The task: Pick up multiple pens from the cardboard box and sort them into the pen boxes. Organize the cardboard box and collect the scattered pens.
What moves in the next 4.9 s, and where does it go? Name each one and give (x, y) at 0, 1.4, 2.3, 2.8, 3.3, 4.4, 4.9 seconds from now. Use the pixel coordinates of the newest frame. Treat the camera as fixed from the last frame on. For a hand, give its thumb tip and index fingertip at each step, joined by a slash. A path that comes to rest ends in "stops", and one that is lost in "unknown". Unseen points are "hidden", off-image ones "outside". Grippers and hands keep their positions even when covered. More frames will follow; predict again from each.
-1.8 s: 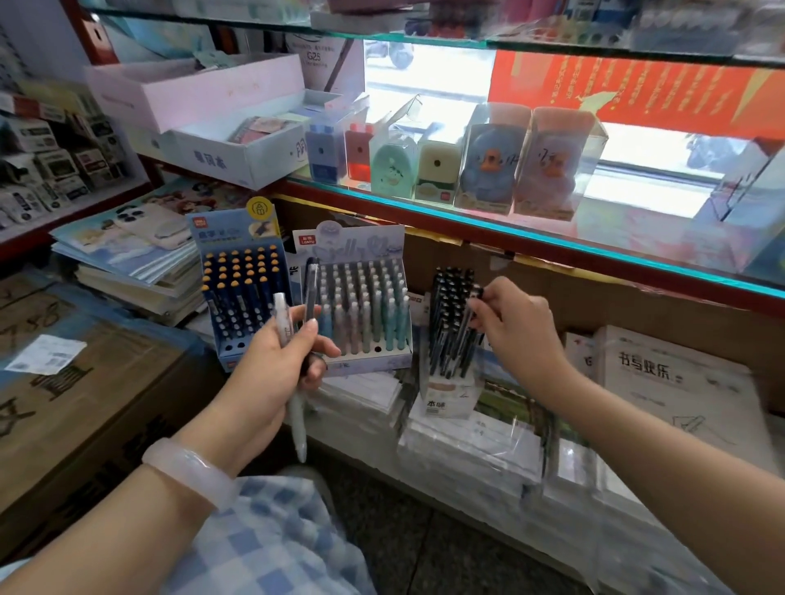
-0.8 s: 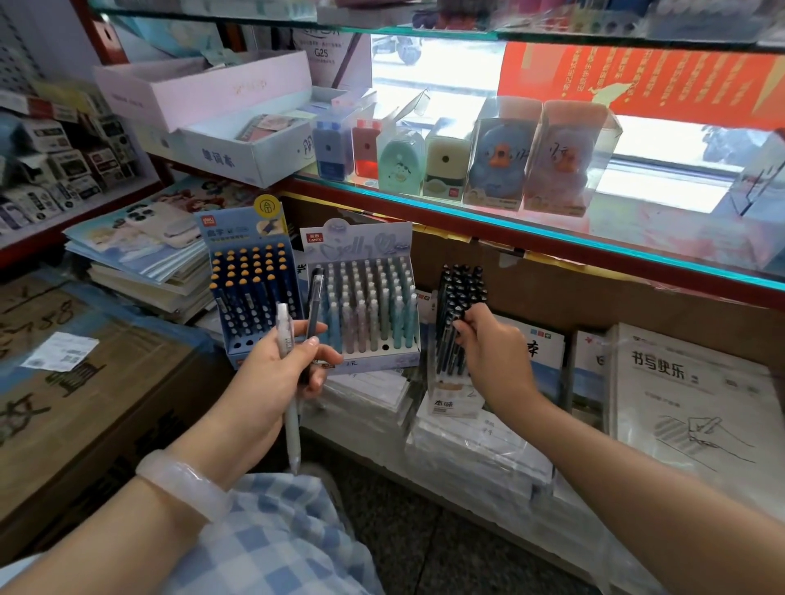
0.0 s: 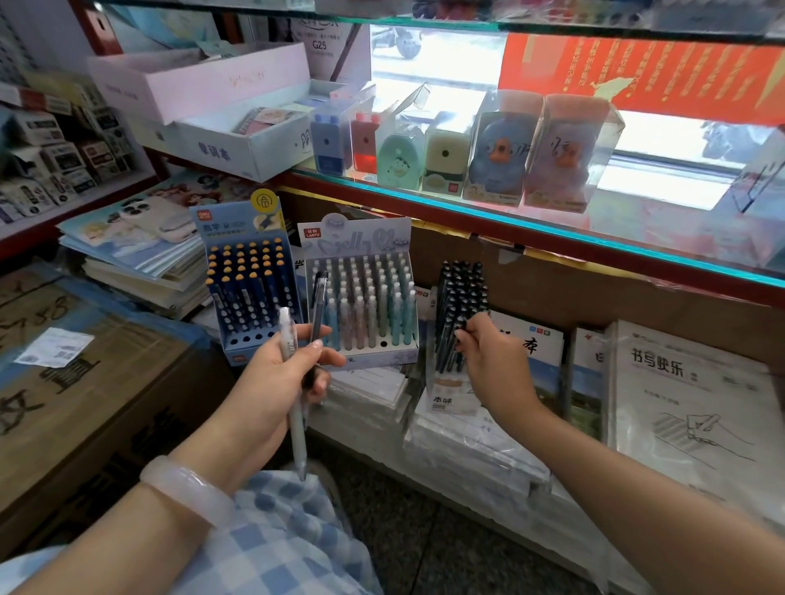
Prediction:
black gel pen: (316, 324) (491, 321) (457, 345) hidden hidden hidden hidden
white pen: (294, 393) (310, 378) (326, 369) (360, 326) (391, 307) (389, 318) hidden
left hand: (320, 338)/(334, 329) (328, 311)/(346, 332) (338, 336)/(352, 321) (332, 343)/(335, 323) (236, 337)/(241, 313) (240, 348)/(246, 322) (153, 356)/(169, 331)
right hand: (459, 330)/(464, 341) (504, 293)/(507, 287) (455, 318)/(458, 307) (378, 288)/(379, 284) (389, 284)/(390, 278) (396, 308)/(386, 302) (382, 292)/(379, 296)

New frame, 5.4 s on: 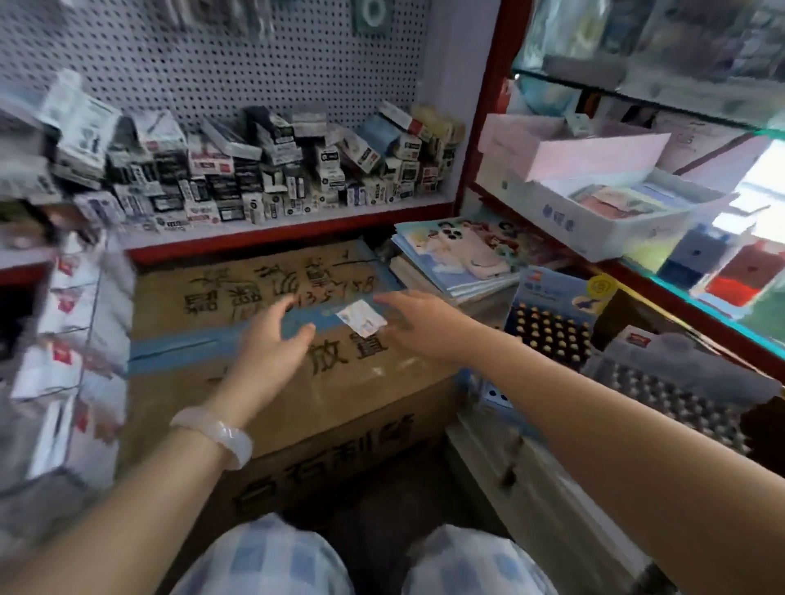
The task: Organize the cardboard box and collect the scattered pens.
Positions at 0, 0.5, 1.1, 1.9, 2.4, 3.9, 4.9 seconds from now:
left hand: (314, 316)/(295, 288) (313, 261)/(295, 236) (289, 245)/(276, 231) (302, 255)/(288, 256) (296, 258)/(284, 258) (304, 256)/(286, 281) (298, 264)/(285, 274)
right hand: (376, 325)/(369, 290) (331, 257)/(332, 250) (346, 255)/(340, 258) (312, 245)/(307, 255) (303, 263)/(300, 267) (316, 239)/(325, 265) (328, 247)/(336, 267)

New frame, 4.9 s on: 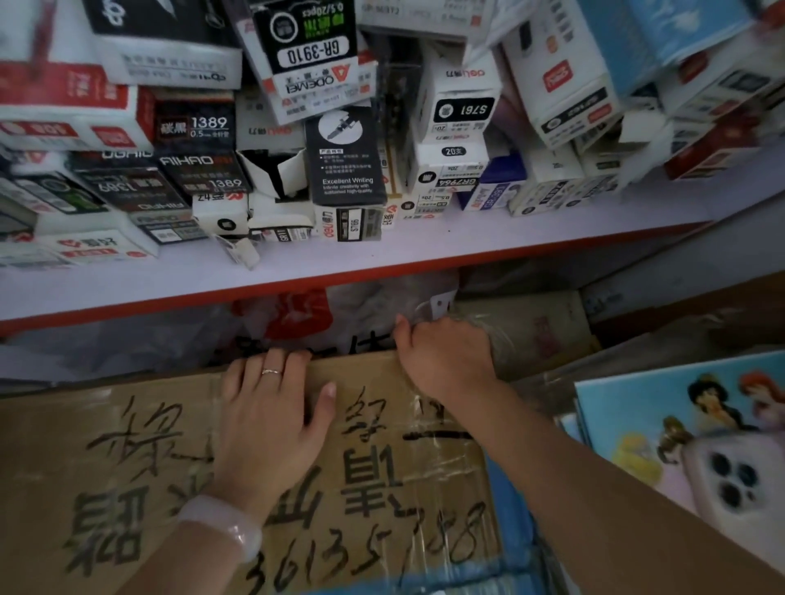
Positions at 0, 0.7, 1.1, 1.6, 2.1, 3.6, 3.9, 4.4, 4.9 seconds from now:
large cardboard box with blue tape: (264, 503) (251, 515) (258, 528) (262, 533) (255, 527) (257, 508) (262, 521) (234, 578) (223, 580)
left hand: (322, 379)/(298, 367) (311, 410)/(299, 394) (312, 409)/(298, 388) (312, 408)/(300, 385) (311, 408)/(301, 381) (339, 448)/(305, 370) (315, 502)/(291, 412) outside/(221, 547) outside/(215, 548)
right hand: (396, 313)/(403, 342) (411, 349)/(421, 390) (414, 322)/(423, 357) (449, 330)/(438, 325) (460, 404)/(446, 367) (419, 498)/(482, 438) (403, 555)/(476, 498) outside outside

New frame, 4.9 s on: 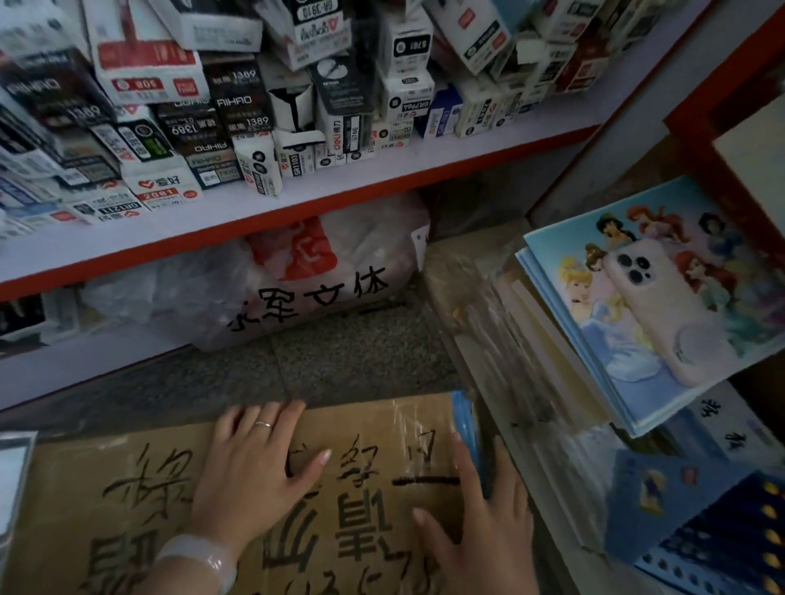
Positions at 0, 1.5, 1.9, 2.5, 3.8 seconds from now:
large cardboard box with blue tape: (276, 528) (283, 498) stops
black gel pen: (380, 307) hidden hidden (598, 325) outside

